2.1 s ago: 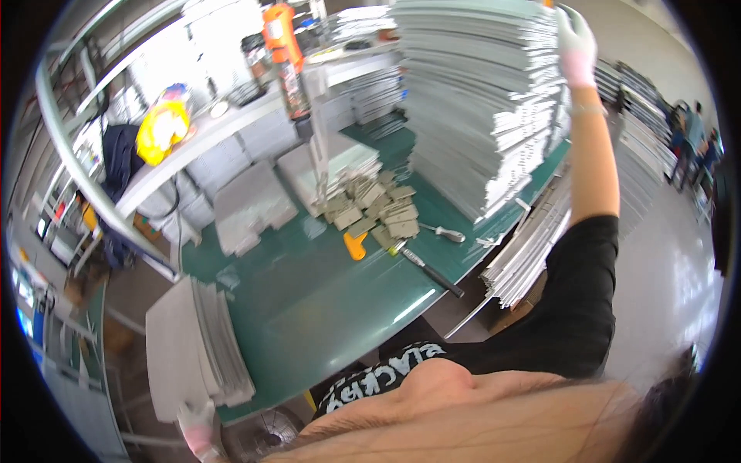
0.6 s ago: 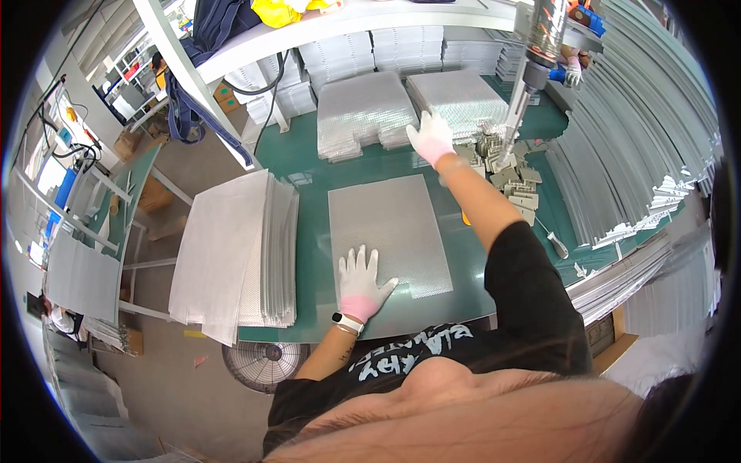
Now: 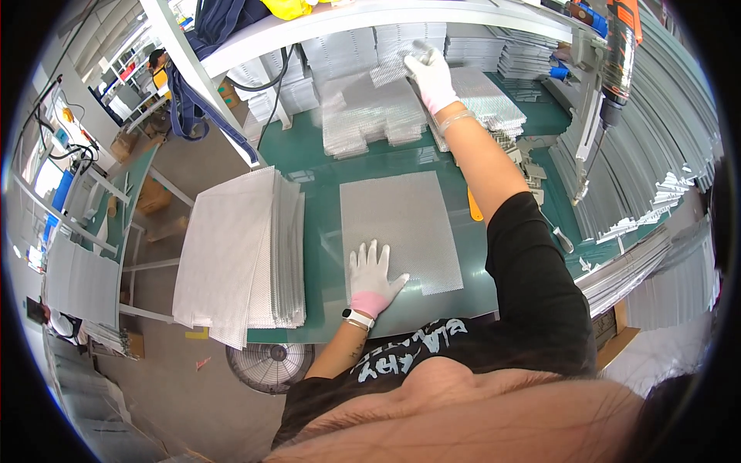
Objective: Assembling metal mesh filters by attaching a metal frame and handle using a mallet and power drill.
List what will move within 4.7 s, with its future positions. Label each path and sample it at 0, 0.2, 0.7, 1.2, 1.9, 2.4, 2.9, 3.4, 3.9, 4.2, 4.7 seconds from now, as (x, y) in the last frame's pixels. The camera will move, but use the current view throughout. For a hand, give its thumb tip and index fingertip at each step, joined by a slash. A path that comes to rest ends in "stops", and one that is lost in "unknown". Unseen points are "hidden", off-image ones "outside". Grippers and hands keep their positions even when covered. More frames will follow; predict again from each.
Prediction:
notched expanded metal mesh sheet: (370, 98) (370, 66) (388, 232) (401, 235) (405, 232) (415, 243) stops
shiny notched expanded metal mesh sheet: (475, 95) (475, 95) (475, 95) (475, 95) (475, 95) (475, 95) (462, 89) (478, 66) (464, 108) (480, 113) (489, 146)
left hand: (404, 276)/(384, 245) (397, 268)/(376, 244) (369, 280)/(333, 254) (376, 264)/(344, 241) (376, 265)/(344, 243) (372, 271)/(359, 244) (368, 296)/(335, 265) (392, 292)/(372, 262) (426, 306)/(426, 285) (419, 303)/(421, 281) (473, 193)/(467, 169)
right hand: (407, 58)/(412, 42) (443, 75)/(451, 47) (466, 273)/(462, 247) (459, 263)/(462, 240) (457, 266)/(459, 245) (458, 158)/(463, 157) (453, 111)/(471, 97) (501, 106)/(516, 91) (490, 108)/(510, 98) (531, 110)/(553, 103) (482, 210)/(512, 187)

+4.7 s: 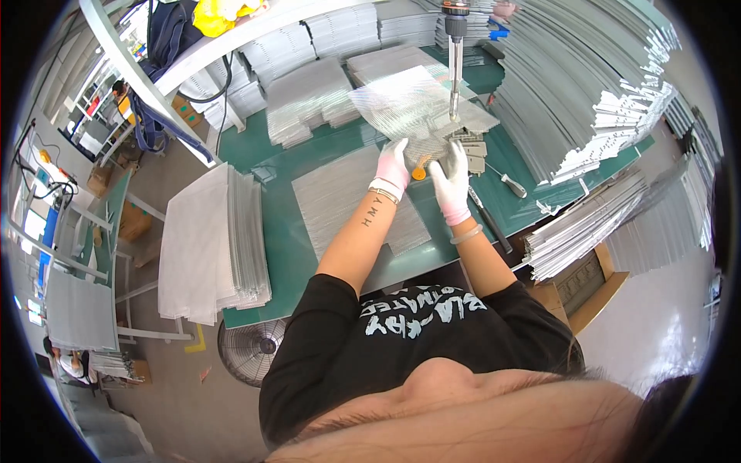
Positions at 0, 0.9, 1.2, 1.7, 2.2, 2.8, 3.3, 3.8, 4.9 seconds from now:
shiny notched expanded metal mesh sheet: (419, 108) (367, 143) (343, 193) (351, 207) (357, 210) (363, 227) (362, 230) (363, 235) (362, 237)
grey-beige plastic latch handle: hidden hidden hidden hidden hidden (468, 160) (436, 184) (426, 180) (396, 301)
left hand: (415, 155)/(406, 134) (328, 213)/(320, 189) (329, 250)/(287, 230) (344, 258)/(316, 235) (340, 254)/(322, 222) (386, 323)/(389, 317) (358, 290)/(366, 286) (361, 295)/(369, 291) (363, 298)/(375, 294)
right hand: (423, 168)/(450, 142) (487, 165)/(450, 165) (421, 222)/(425, 178) (413, 226)/(415, 200) (425, 209)/(423, 197) (476, 163)/(481, 158) (455, 185)/(442, 174) (426, 191)/(428, 175) (397, 305)/(397, 299)

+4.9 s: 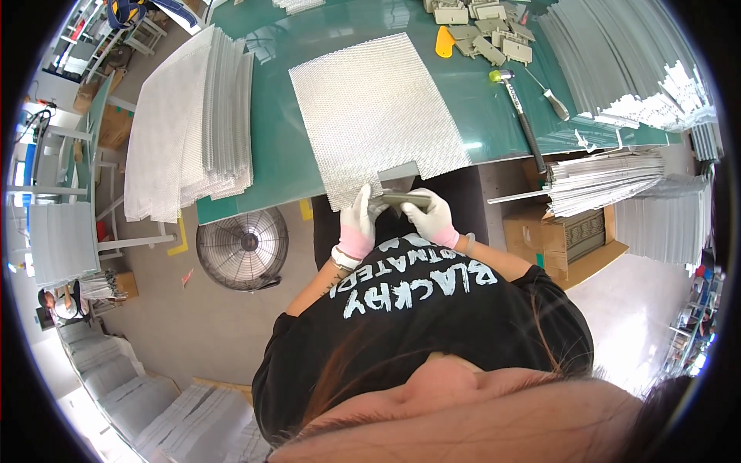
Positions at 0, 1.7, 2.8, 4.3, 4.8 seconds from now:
shiny notched expanded metal mesh sheet: (373, 118) (377, 123) (400, 129) (382, 81) (382, 81)
grey-beige plastic latch handle: (403, 200) (400, 202) (433, 189) (391, 131) (391, 131)
left hand: (365, 192)/(378, 189) (355, 238)/(389, 239) (421, 172)/(428, 142) (303, 225)/(325, 230) (327, 212)/(344, 214)
right hand: (404, 206)/(404, 199) (400, 197)/(389, 202) (429, 181)/(417, 191) (557, 81)/(529, 77) (475, 79)/(466, 74)

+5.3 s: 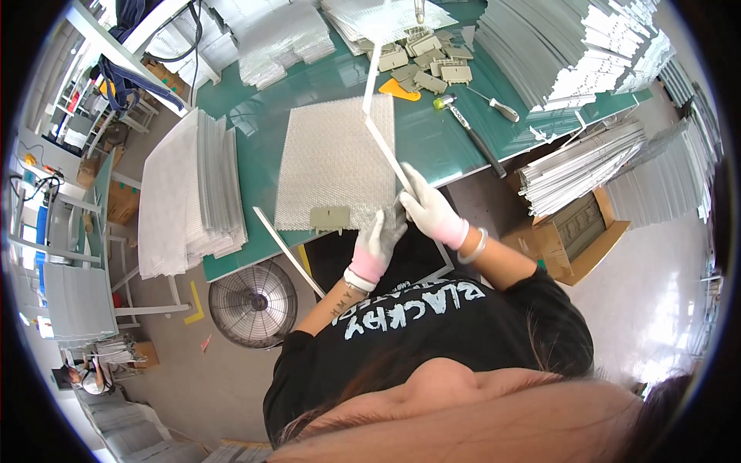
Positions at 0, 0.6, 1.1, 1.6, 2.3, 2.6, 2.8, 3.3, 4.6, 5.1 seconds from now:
shiny notched expanded metal mesh sheet: (337, 162) (305, 126) (309, 131) (305, 137) (286, 50) outside (266, 6) (294, 76) (308, 111) (312, 118)
grey-beige plastic latch handle: (330, 218) (311, 168) (327, 171) (326, 176) (316, 151) (295, 83) (296, 86) (327, 153) (326, 170) (328, 169)
bent aluminium channel frame: (399, 292) (393, 294) (405, 284) (398, 300) (364, 251) (346, 184) (341, 178) (341, 181) (330, 179) (332, 177)
left hand: (375, 212)/(392, 203) (350, 139)/(363, 136) (367, 174)/(386, 163) (279, 203)/(268, 180) (210, 173)/(213, 154) (216, 109)/(218, 98) (225, 124)/(215, 112) (254, 171)/(243, 148) (201, 138)/(192, 131) (206, 154)/(185, 139)
right hand: (405, 193)/(404, 163) (398, 198)/(393, 174) (364, 139)/(367, 138) (380, 146)/(376, 138) (416, 94)/(414, 101) (384, 43)/(384, 20) (386, 49)/(386, 23) (402, 90)/(399, 62) (394, 45)/(393, 30) (398, 56)/(396, 48)

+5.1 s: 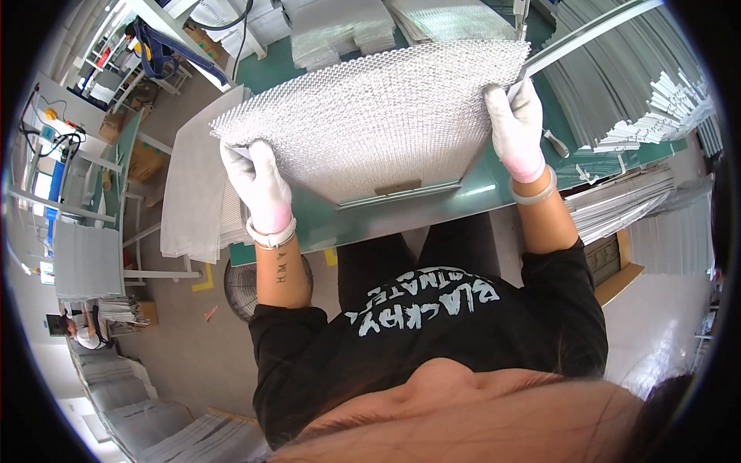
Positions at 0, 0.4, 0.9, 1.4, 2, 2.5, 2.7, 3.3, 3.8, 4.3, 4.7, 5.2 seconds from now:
shiny notched expanded metal mesh sheet: (382, 125) (385, 137) (383, 144) (433, 267) (409, 203) (388, 154) (388, 152) (377, 119) (381, 126) (381, 144) (414, 228) (427, 265)
bent aluminium channel frame: (399, 197) (401, 200) (397, 192) (397, 190) (391, 185) (386, 178) (392, 186) (399, 194) (399, 194) (386, 190) (388, 184) (396, 191)
left hand: (257, 143)/(234, 123) (276, 142)/(266, 117) (258, 147)/(265, 137) (367, 250)/(377, 222) (326, 256)/(326, 230) (297, 179)/(287, 173) (276, 170)/(274, 166) (362, 192)/(311, 179) (346, 212)/(322, 189) (277, 149)/(272, 143) (330, 272)/(331, 261) (337, 228)/(342, 220)
right hand: (486, 83)/(484, 72) (488, 88)/(480, 69) (498, 79)/(493, 73) (570, 289)/(525, 244) (528, 143)/(507, 135) (503, 100)/(502, 95) (495, 110)/(497, 102) (452, 40)/(459, 51) (467, 53)/(474, 60) (506, 87)/(506, 80) (538, 210)/(535, 187) (552, 253)/(547, 241)

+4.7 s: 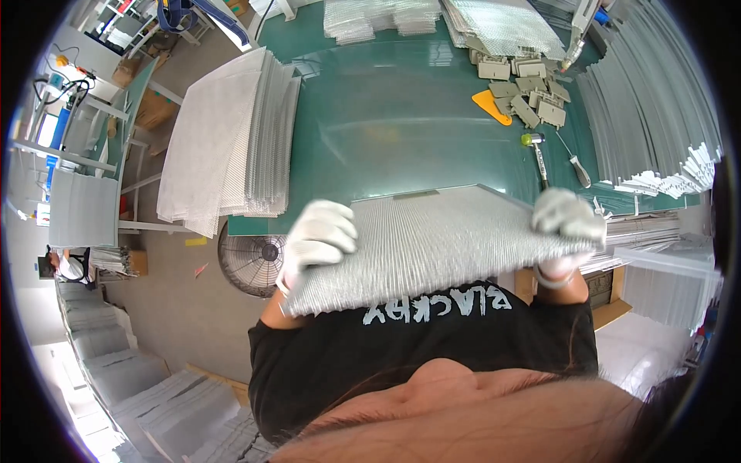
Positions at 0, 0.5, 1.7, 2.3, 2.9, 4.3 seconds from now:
shiny notched expanded metal mesh sheet: (434, 245) (433, 274) (411, 147) (423, 139) (438, 168) (434, 264)
left hand: (335, 272)/(336, 258) (344, 211)/(351, 204) (292, 138)/(284, 123) (285, 124)/(283, 113) (335, 187)/(332, 175) (350, 200)/(355, 198)
right hand: (563, 255)/(566, 230) (564, 299)/(561, 283) (548, 117)/(550, 100) (538, 96)/(540, 102) (578, 136)/(568, 132) (557, 286)/(564, 262)

